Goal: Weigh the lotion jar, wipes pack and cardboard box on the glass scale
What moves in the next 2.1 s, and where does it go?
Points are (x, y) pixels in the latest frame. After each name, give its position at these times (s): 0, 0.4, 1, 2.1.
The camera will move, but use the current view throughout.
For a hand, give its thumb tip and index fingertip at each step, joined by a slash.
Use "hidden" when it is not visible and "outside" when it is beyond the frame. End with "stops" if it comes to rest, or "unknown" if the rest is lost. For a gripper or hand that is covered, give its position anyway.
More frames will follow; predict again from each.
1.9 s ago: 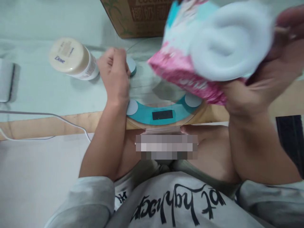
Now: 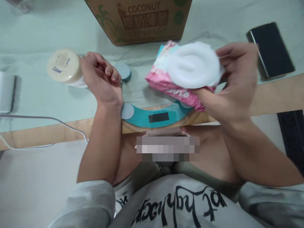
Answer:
pink wipes pack with white lid: (184, 73) (239, 62) (241, 64) (241, 64)
left hand: (89, 55)/(100, 66) (87, 53)/(100, 66) (78, 80)/(47, 52) (126, 60)/(117, 74)
right hand: (189, 86)/(213, 57) (226, 73)/(285, 12) (159, 112)/(156, 96) (184, 95)/(177, 72)

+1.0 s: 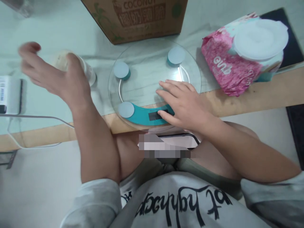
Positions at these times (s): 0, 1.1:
left hand: (78, 80)/(46, 53) (123, 58)/(116, 72)
right hand: (159, 110)/(156, 93) (184, 91)/(176, 67)

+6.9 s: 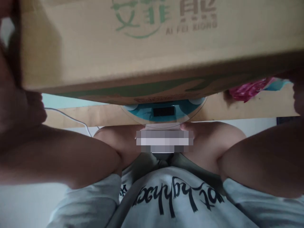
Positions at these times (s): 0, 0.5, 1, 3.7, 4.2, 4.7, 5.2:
Dove lotion jar: hidden hidden (58, 29) (58, 29) (74, 44) (111, 18) (171, 57)

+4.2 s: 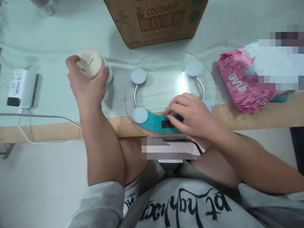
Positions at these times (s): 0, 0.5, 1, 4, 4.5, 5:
Dove lotion jar: (93, 67) (128, 51) (180, 82) (92, 71) stops
left hand: (103, 78)/(81, 58) (134, 56)/(94, 19) (181, 113)/(182, 54) (170, 92)/(163, 96) (169, 88)/(156, 94) (114, 58)/(125, 64)
right hand: (169, 114)/(168, 114) (198, 87)/(191, 81) (212, 78)/(201, 76) unknown

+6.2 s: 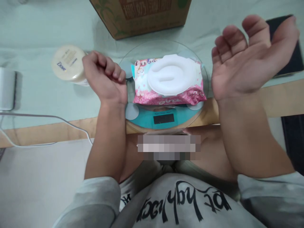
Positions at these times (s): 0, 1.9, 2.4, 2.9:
Dove lotion jar: (70, 65) (79, 63) (149, 67) (169, 77)
left hand: (91, 50)/(101, 67) (91, 76)/(66, 52) (168, 104)/(141, 45) (120, 54)/(113, 73)
right hand: (279, 28)/(233, 25) (166, 102)/(164, 87) (199, 69)/(186, 63) (205, 71)/(190, 69)

